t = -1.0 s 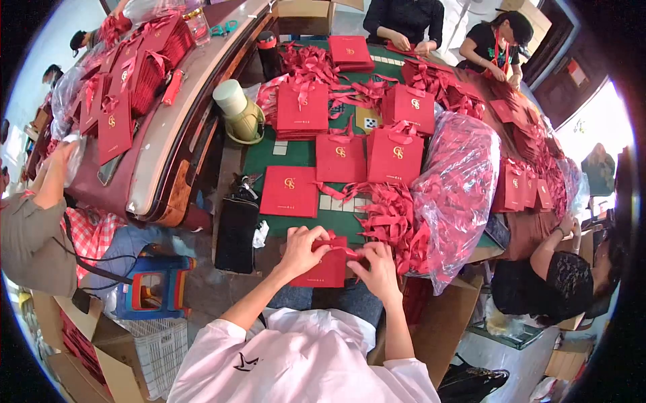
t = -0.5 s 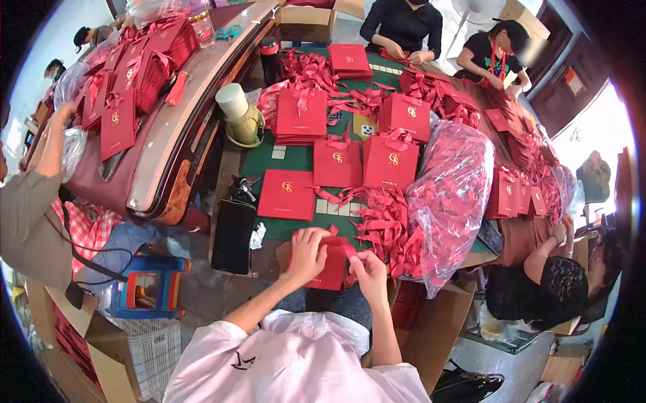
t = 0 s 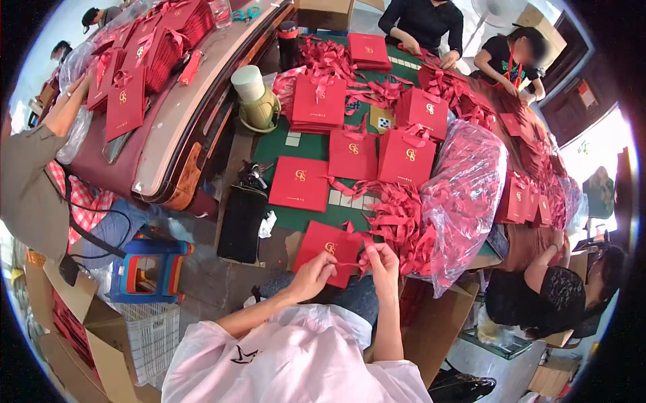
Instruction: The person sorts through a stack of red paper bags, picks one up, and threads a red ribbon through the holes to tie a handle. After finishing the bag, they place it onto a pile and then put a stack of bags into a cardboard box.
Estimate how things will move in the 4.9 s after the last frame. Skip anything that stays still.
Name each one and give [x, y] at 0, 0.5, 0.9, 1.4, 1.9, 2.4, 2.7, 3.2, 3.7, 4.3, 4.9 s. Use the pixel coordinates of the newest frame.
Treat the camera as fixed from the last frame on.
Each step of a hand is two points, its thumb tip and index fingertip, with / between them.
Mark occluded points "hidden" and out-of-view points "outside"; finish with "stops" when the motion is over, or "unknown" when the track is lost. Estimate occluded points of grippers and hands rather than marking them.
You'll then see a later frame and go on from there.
red ribbon handle: [350, 264] [339, 243] [350, 237] [346, 237] [341, 238] [338, 237] [331, 252] [336, 262] [329, 253] [331, 255] [330, 260]
left hand: [332, 267]/[333, 263] [324, 248]/[325, 241] [316, 237]/[319, 223] [317, 236]/[318, 231] [316, 237]/[316, 233] [322, 242]/[317, 237] [323, 248]/[317, 241] [324, 249]/[323, 245] [318, 239]/[316, 233] [329, 226]/[327, 218] [334, 228]/[329, 224]
right hand: [370, 247]/[367, 249] [331, 251]/[335, 244] [336, 242]/[338, 237] [326, 242]/[329, 241] [323, 245]/[326, 243] [324, 247]/[328, 242] [337, 239]/[337, 235] [330, 239]/[329, 237] [348, 216]/[355, 218] [347, 230]/[358, 234] [347, 230]/[353, 232]

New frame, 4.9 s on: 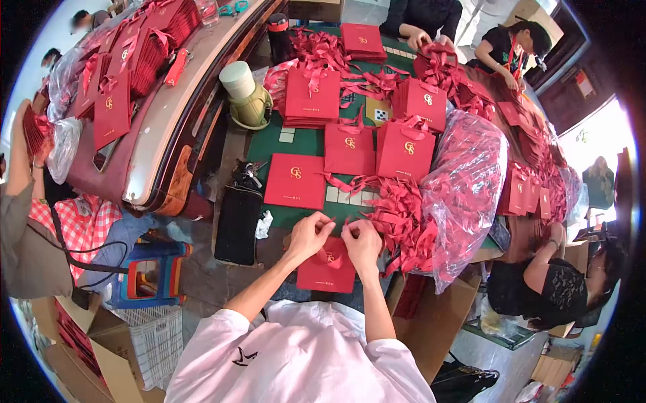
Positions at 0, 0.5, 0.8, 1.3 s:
left hand: [333, 227]/[328, 223] [334, 229]/[335, 224] [334, 229]/[335, 226] [331, 242]/[333, 224]

